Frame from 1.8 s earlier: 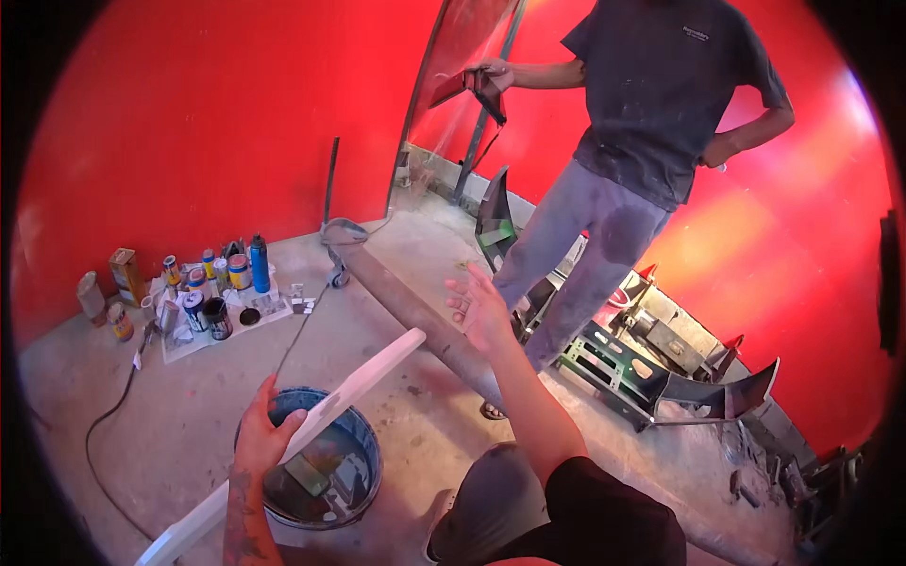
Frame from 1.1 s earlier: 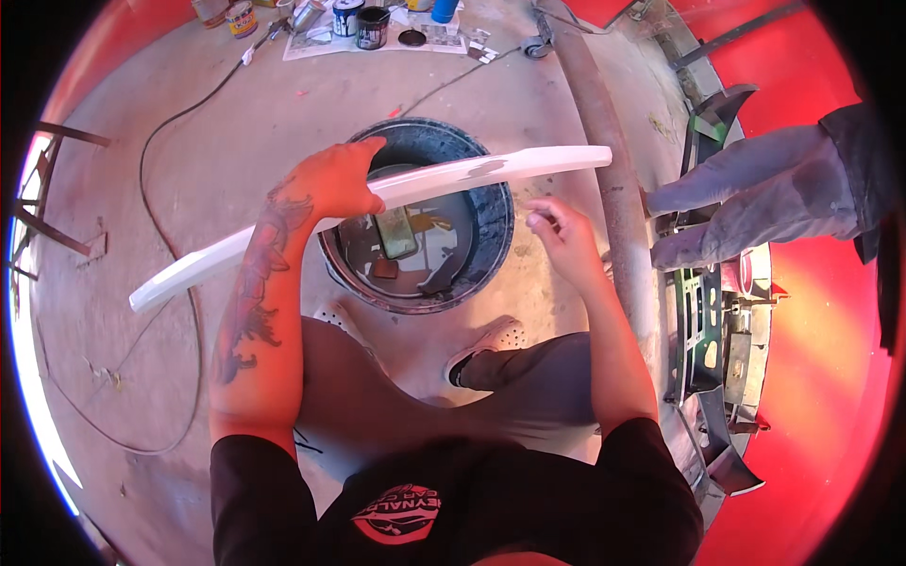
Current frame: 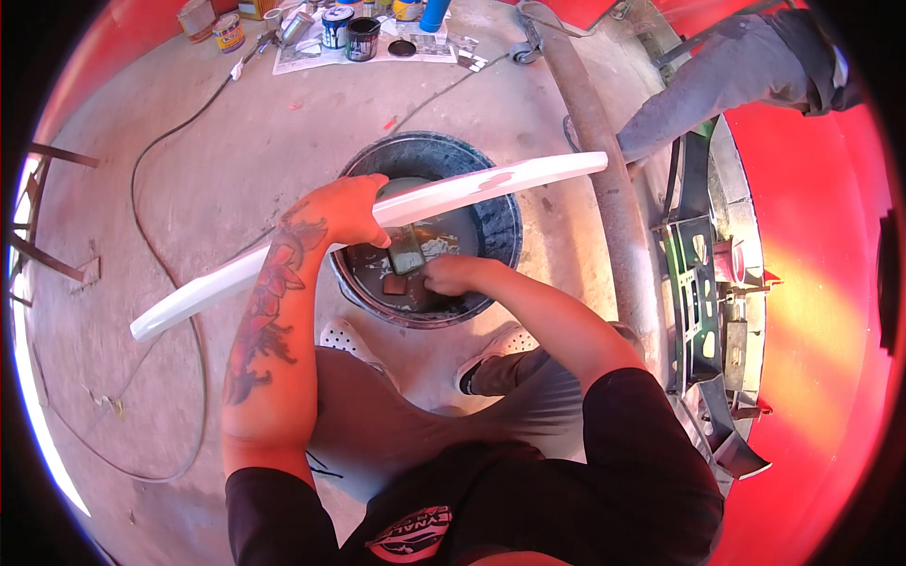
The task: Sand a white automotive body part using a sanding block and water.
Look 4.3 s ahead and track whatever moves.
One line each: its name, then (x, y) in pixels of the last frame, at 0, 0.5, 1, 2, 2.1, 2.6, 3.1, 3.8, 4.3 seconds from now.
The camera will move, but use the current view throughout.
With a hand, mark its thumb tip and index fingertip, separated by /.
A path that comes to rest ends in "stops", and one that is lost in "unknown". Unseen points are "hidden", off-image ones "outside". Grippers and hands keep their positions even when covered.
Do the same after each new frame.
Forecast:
long white car spoiler: (372, 216) (383, 210) (394, 216) (348, 235) (351, 231) (348, 229) (356, 227) (378, 218) (388, 215)
sanding block wrapped in grey sandpaper: hidden (529, 226) (532, 196) (593, 181) (599, 181) (562, 186) stops
left hand: (380, 243)/(379, 179) (377, 240)/(379, 196) (355, 251)/(368, 214) (384, 238)/(389, 210) (372, 242)/(377, 215) (377, 235)/(380, 211) (382, 235)/(385, 210) (363, 244)/(369, 208) (363, 244)/(368, 211)
right hand: (429, 290)/(430, 284) (533, 240)/(541, 214) (517, 202)/(537, 169) (609, 183)/(614, 174) (594, 179)/(598, 168) (573, 198)/(572, 161) (573, 210)/(569, 170) (556, 210)/(558, 171) (546, 206)/(559, 168)

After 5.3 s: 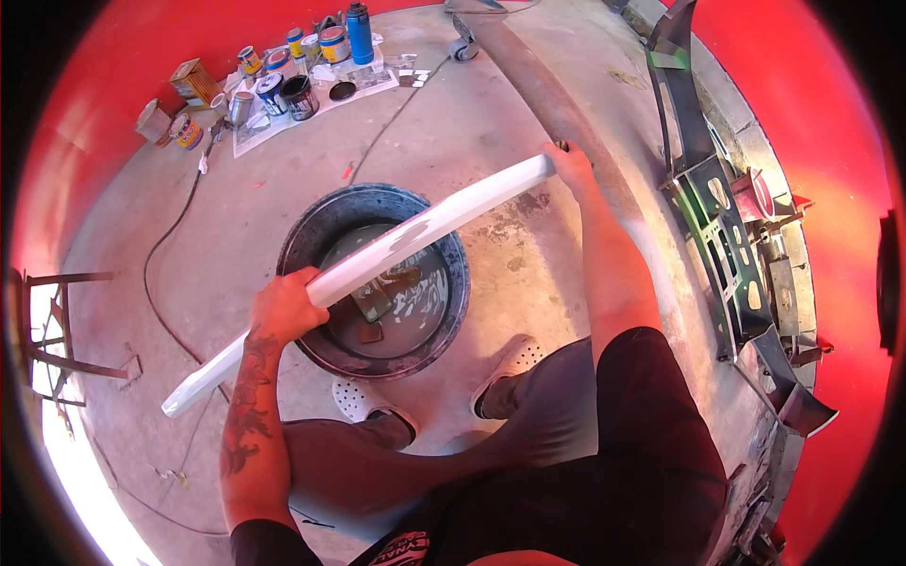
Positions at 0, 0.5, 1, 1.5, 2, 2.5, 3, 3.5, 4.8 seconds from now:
long white car spoiler: (347, 276) (343, 278) (345, 278) (344, 272) (325, 277) (304, 292) (293, 301) (319, 282) (330, 273)
sanding block wrapped in grey sandpaper: (559, 153) (563, 149) (565, 162) (446, 217) (490, 201) (442, 222) (471, 217) (470, 213) (534, 180)
left hand: (322, 310)/(321, 280) (320, 310)/(319, 282) (323, 311)/(324, 280) (325, 306)/(325, 273) (324, 308)/(325, 292) (330, 307)/(324, 305) (343, 302)/(333, 298) (328, 305)/(321, 298) (325, 306)/(325, 293)
right hand: (545, 144)/(565, 146) (548, 140)/(567, 154) (556, 153)/(569, 153) (443, 246)/(438, 201) (475, 210)/(482, 176) (434, 252)/(436, 205) (459, 237)/(453, 195) (465, 247)/(455, 201) (523, 213)/(527, 166)

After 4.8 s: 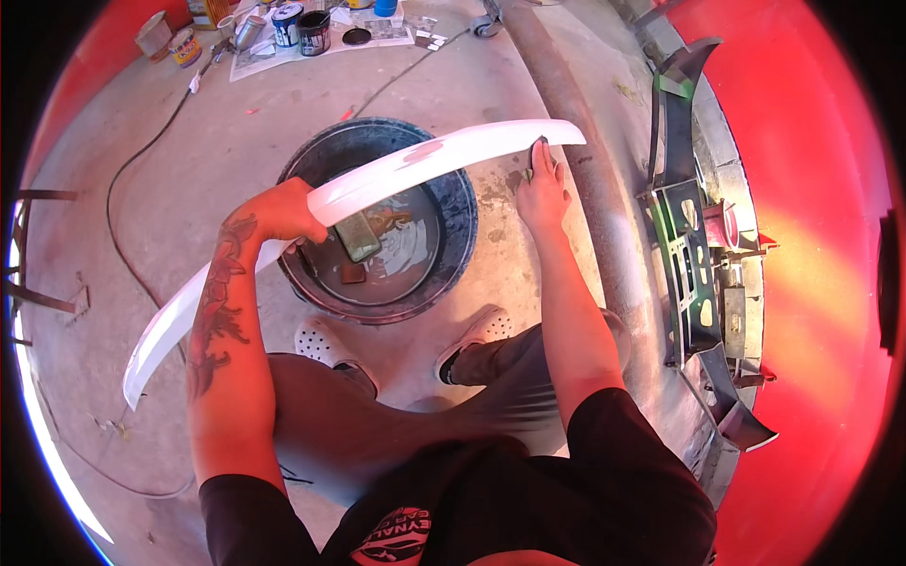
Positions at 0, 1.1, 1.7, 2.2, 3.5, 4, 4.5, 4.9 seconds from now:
long white car spoiler: (326, 205) (327, 208) (328, 207) (324, 209) (335, 209) (341, 210) (353, 205) (357, 204)
sanding block wrapped in grey sandpaper: (537, 156) (560, 141) (513, 148) (437, 170) (446, 179) (532, 153) (548, 147) (562, 139)
left hand: (316, 239)/(314, 227) (312, 242)/(309, 230) (321, 238)/(316, 228) (319, 238)/(314, 232) (317, 234)/(314, 208) (317, 235)/(316, 210) (317, 239)/(312, 214) (315, 242)/(311, 218)
right hand: (520, 184)/(532, 142) (557, 161)/(562, 126) (520, 176)/(510, 133) (438, 198)/(426, 153) (455, 204)/(434, 159) (524, 180)/(524, 138) (543, 168)/(542, 130) (551, 151)/(561, 121)

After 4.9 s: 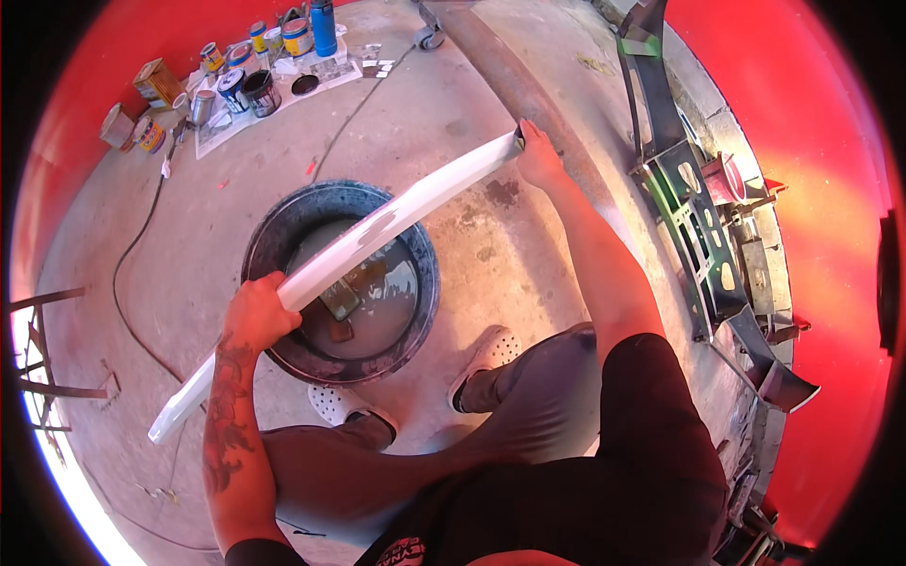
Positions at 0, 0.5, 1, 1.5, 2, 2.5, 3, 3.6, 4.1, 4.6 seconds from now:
long white car spoiler: (320, 270) (316, 273) (321, 266) (281, 289) (273, 282) (277, 279) (272, 280) stops
sanding block wrapped in grey sandpaper: (521, 139) (529, 136) (550, 168) (552, 163) (556, 157) (556, 156) (553, 156) (552, 154) (561, 156) (566, 153)
left hand: (289, 317)/(281, 293) (279, 321)/(272, 297) (278, 314)/(278, 275) (288, 302)/(287, 270) (294, 299)/(291, 266) (294, 297)/(290, 264) (295, 297)/(292, 265) (296, 295)/(293, 258) stops
right hand: (512, 155)/(516, 119) (525, 146)/(524, 124) (540, 180)/(543, 152) (561, 174)/(559, 145) (560, 164)/(560, 143) (555, 158)/(551, 140) (556, 161)/(553, 140) (563, 160)/(556, 138) stops

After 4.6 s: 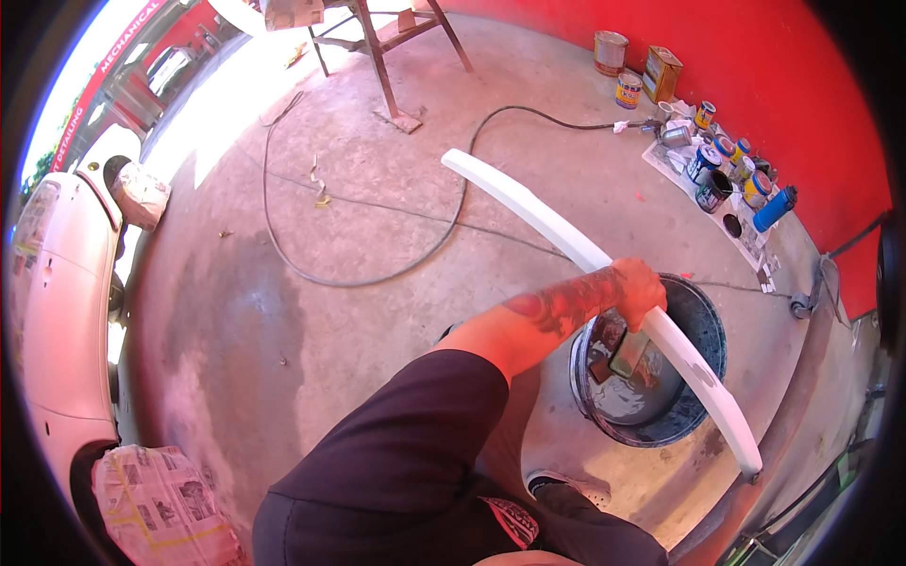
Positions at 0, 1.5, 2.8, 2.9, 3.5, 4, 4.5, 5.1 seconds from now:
long white car spoiler: (633, 297) hidden (658, 332) (657, 331) (655, 325) (656, 324) (654, 323) (640, 303)
sanding block wrapped in grey sandpaper: (753, 477) (743, 463) (726, 414) (721, 406) (718, 399) (697, 371) (663, 348) (692, 379)
right hand: (750, 480)/(759, 464) (738, 474)/(756, 457) (711, 429)/(733, 403) (709, 427)/(730, 400) (702, 414)/(724, 389) (673, 399)/(698, 366) (632, 363)/(663, 340) (658, 400)/(687, 368)

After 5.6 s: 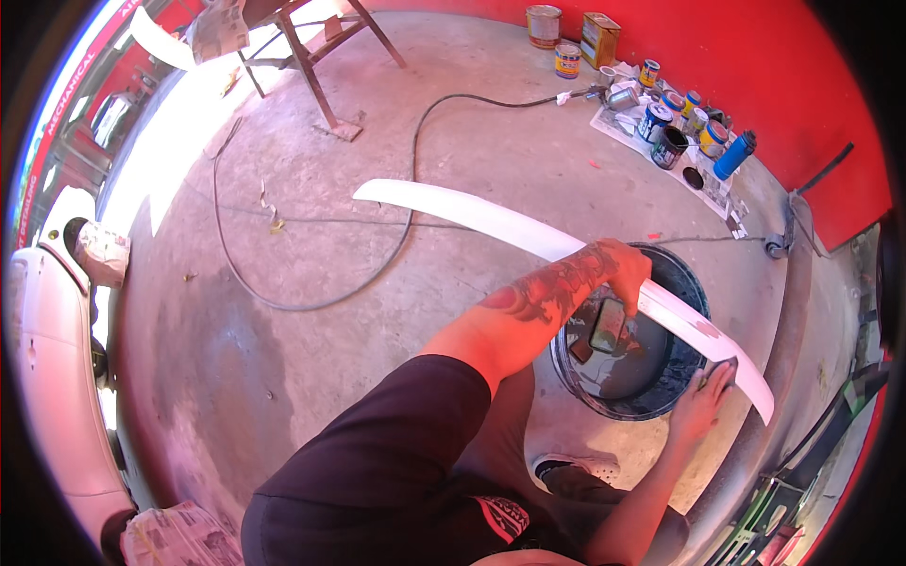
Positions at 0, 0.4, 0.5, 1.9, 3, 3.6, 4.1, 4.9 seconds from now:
long white car spoiler: (606, 269) (607, 268) (604, 268) (642, 295) (665, 297) (705, 341) (822, 474) hidden
sanding block wrapped in grey sandpaper: (721, 372) (746, 394) (750, 401) (757, 408) (704, 376) (735, 436) hidden hidden
left hand: (624, 313)/(631, 293) (622, 312)/(630, 292) (622, 312)/(631, 293) (603, 294)/(610, 280) (630, 299)/(641, 274) (692, 362)/(765, 314) (686, 319)/(735, 261) (661, 318)/(691, 274)
right hand: (698, 373)/(725, 361) (731, 383)/(750, 376) (740, 388)/(756, 385) (761, 402)/(758, 405) (662, 397)/(715, 352) (727, 437)/(749, 421) (793, 477)/(812, 491) (823, 479)/(822, 500)

